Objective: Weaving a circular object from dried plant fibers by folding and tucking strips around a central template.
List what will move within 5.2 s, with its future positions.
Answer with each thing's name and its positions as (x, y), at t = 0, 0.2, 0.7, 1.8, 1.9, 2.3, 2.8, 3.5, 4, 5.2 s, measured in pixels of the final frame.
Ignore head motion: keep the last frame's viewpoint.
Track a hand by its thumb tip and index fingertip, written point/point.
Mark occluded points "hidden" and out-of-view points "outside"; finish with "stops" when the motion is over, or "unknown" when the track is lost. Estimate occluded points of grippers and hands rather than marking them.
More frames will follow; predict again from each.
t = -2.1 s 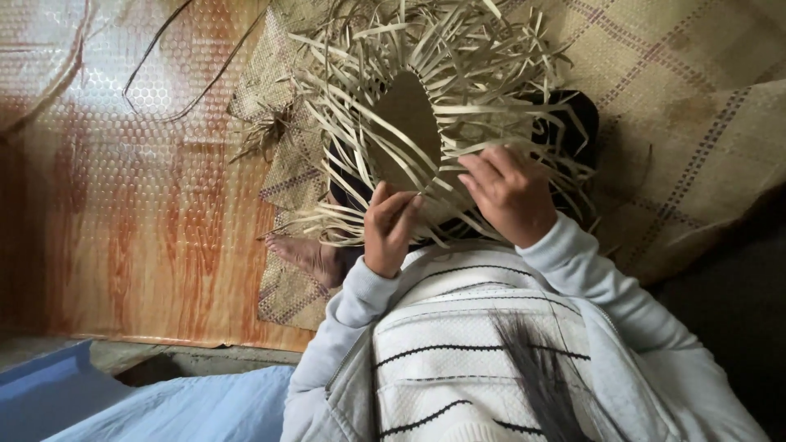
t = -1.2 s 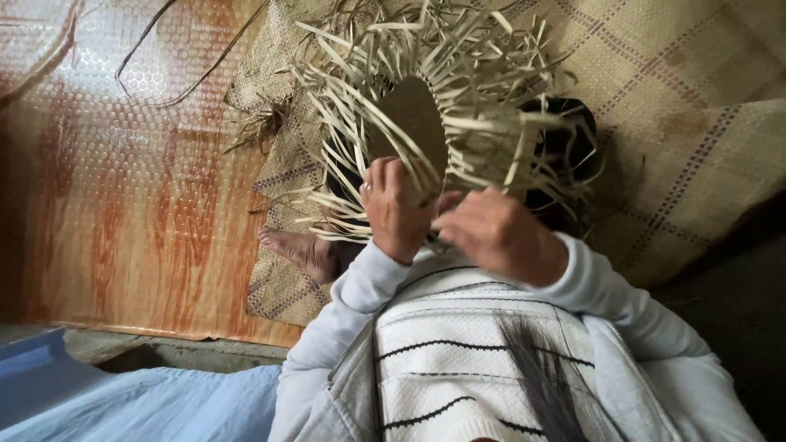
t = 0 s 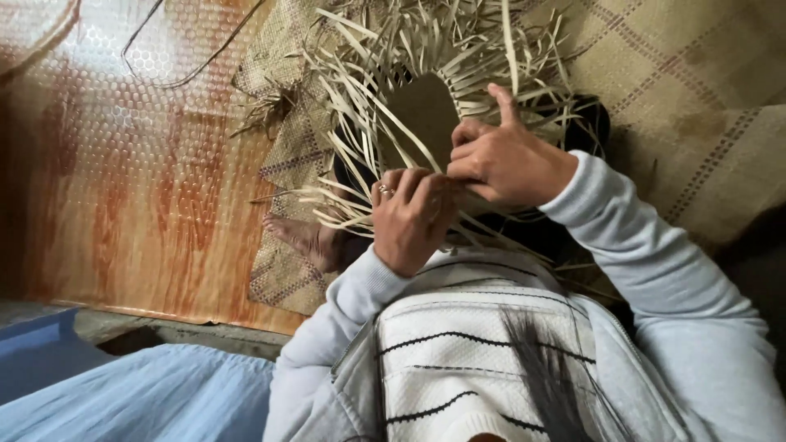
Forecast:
partly woven straw basket with loose strips: (442, 138) (449, 135) (464, 136) (454, 138) (453, 138) (450, 134) (455, 135) (463, 132) (454, 136) (458, 121)
left hand: (456, 196)/(447, 180) (459, 196)/(451, 179) (408, 182)/(413, 190) (411, 190)/(413, 180) (416, 191)/(414, 179) (424, 194)/(412, 182) (431, 204)/(420, 187) (436, 183)/(428, 176) (408, 189)/(409, 198) (418, 170)/(416, 175)
right hand: (448, 188)/(461, 183) (461, 183)/(466, 181) (468, 171)/(471, 169) (450, 183)/(439, 178) (445, 182)/(439, 182) (446, 169)/(451, 171) (467, 195)/(463, 203) (630, 185)/(638, 170) (475, 237)/(474, 232) (411, 271)/(407, 261)

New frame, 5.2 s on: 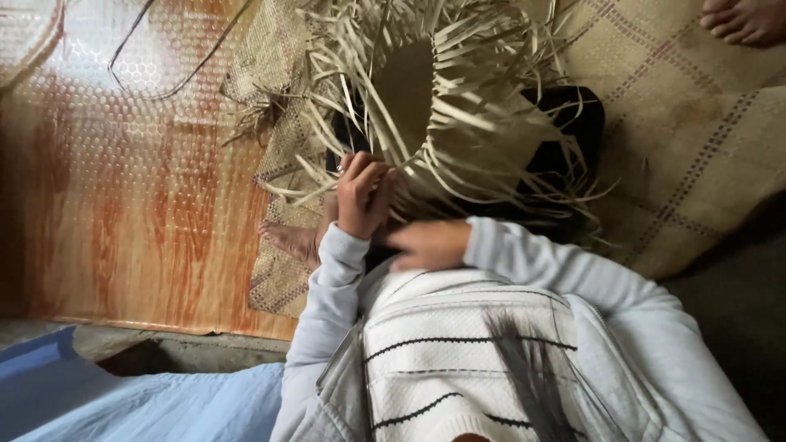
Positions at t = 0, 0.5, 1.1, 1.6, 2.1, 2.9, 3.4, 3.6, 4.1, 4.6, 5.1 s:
partly woven straw basket with loose strips: (436, 118) (428, 120) (427, 133) (427, 131) (425, 131) (428, 138) (432, 136) (428, 136) stops
left hand: (396, 171)/(396, 175) (391, 198)/(393, 198) (401, 216)/(408, 191) (414, 214)/(422, 206) (412, 209)/(411, 191) (417, 215)/(413, 216) (418, 203)/(412, 211) (418, 205)/(416, 206) (420, 203)/(415, 207) (428, 206)/(414, 215) (423, 201)/(412, 208)
right hand: (396, 271)/(393, 261) (503, 143)/(517, 113) (591, 151)/(597, 119) (418, 194)/(424, 186) (412, 193)/(418, 190) (436, 268)/(415, 248) (433, 229)/(443, 223) (436, 219)/(441, 223) (435, 194)/(424, 172) (417, 190)/(422, 194) (429, 277)/(425, 271)

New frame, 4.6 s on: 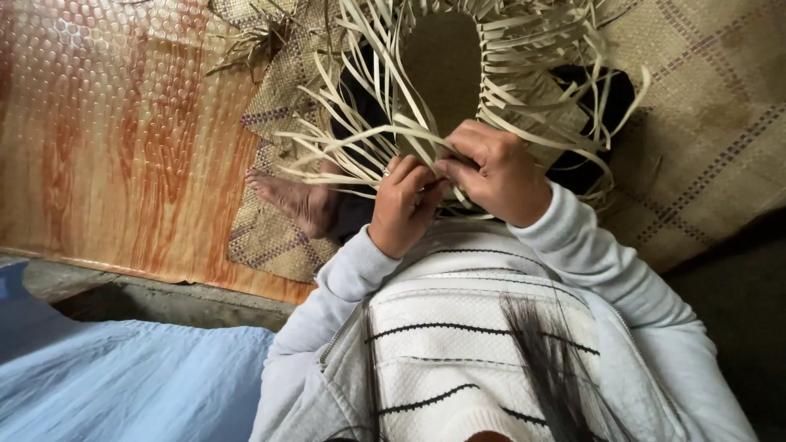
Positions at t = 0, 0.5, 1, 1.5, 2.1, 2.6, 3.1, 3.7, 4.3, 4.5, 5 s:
partly woven straw basket with loose strips: (462, 101) (462, 105) (462, 101) (461, 97) (460, 99) (459, 100) (458, 100) (468, 95) (471, 83) (476, 91) (487, 92)
left hand: (451, 180)/(435, 189) (444, 174)/(430, 181) (453, 182)/(436, 189) (447, 175)/(431, 186) (433, 175)/(430, 180) (446, 175)/(441, 178) (448, 173)/(435, 182) (452, 183)/(444, 185) (442, 100)/(441, 83) (454, 124)/(460, 99) (474, 124)/(480, 109)
right hand: (440, 162)/(445, 167) (445, 259)/(442, 252) (458, 192)/(465, 195) (476, 170)/(475, 151) (449, 213)/(476, 221) (470, 190)/(478, 173) (465, 190)/(480, 186) (479, 156)/(481, 158) (513, 238)/(514, 197) (587, 236)/(605, 212) (547, 239)/(559, 233)

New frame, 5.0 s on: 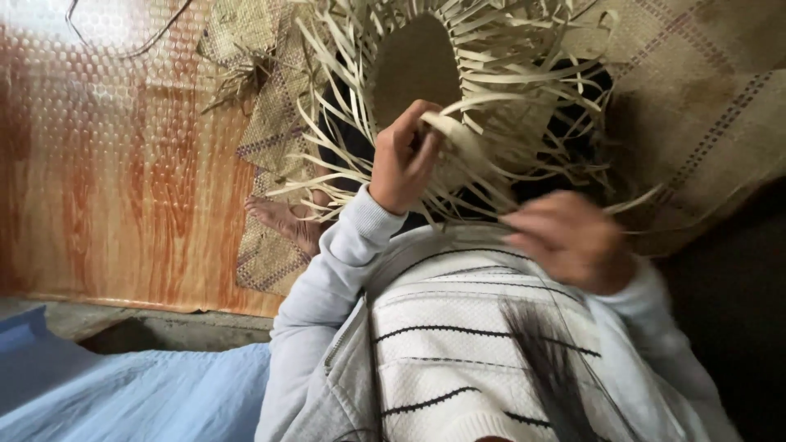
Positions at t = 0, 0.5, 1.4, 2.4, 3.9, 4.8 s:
partly woven straw basket with loose strips: (450, 98) (447, 106) (445, 98) (442, 102) (441, 104) (427, 99)
left hand: (443, 130)/(446, 115) (375, 89)/(382, 83) (311, 109)/(314, 131) (444, 136)/(436, 161) (443, 154)/(411, 139) (315, 207)/(325, 196)
right hand: (528, 233)/(535, 227) (493, 183)/(488, 178) (502, 195)/(504, 192) (488, 216)/(480, 223) (468, 214)/(479, 214) (443, 138)/(448, 134)

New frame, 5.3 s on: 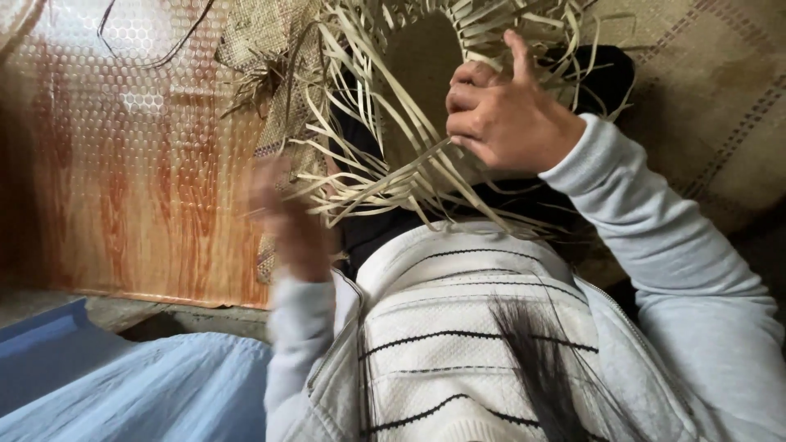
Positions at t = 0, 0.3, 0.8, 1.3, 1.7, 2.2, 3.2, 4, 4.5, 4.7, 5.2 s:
left hand: (287, 185)/(276, 160) (422, 161)/(414, 158) (419, 160)/(418, 166) (413, 160)/(415, 167) (421, 161)/(424, 176) (418, 158)/(421, 177) (429, 164)/(425, 177) (410, 160)/(414, 163) (413, 161)/(415, 165) stops
right hand: (456, 132)/(464, 131) (456, 139)/(459, 128) (451, 145)/(457, 156) (538, 179)/(538, 178) (452, 166)/(453, 164) (471, 165)/(466, 155) (448, 186)/(456, 175) (521, 192)/(496, 171) (517, 191)/(505, 205) (546, 191)/(530, 199) (499, 202)/(490, 204)

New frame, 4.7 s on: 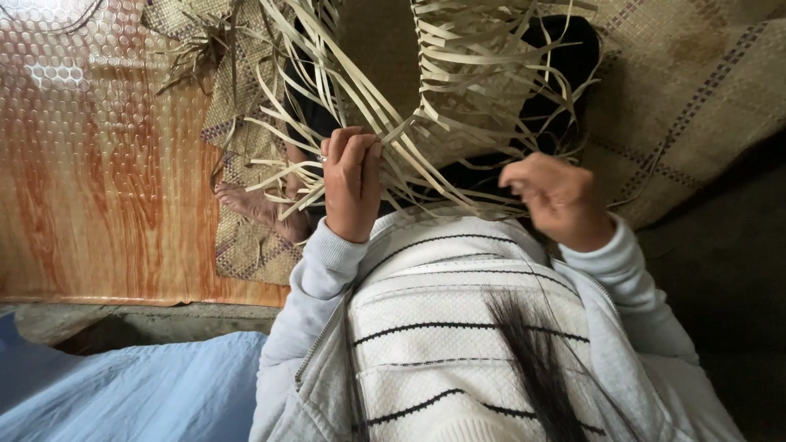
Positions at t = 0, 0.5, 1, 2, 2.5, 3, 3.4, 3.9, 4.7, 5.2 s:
partly woven straw basket with loose strips: (415, 74) (418, 75) (421, 73) (403, 77) (400, 72) (396, 79) (405, 89) (398, 89) (406, 86) (410, 54)
left hand: (377, 143)/(379, 150) (380, 145)/(383, 153) (380, 148)/(381, 141) (383, 155)/(381, 147) (384, 166)/(382, 141) (391, 166)/(391, 174) (395, 172)/(402, 181) (400, 163)/(397, 172) (412, 165)/(402, 168) (409, 149)/(402, 141)
right hand: (515, 176)/(499, 184) (469, 188)/(460, 190) (627, 162)/(626, 142) (560, 155)/(552, 148) (374, 134)/(391, 126) (367, 136)/(379, 137) (420, 206)/(426, 208) (456, 179)/(464, 173) (417, 134)/(401, 130) (395, 124)/(406, 115)

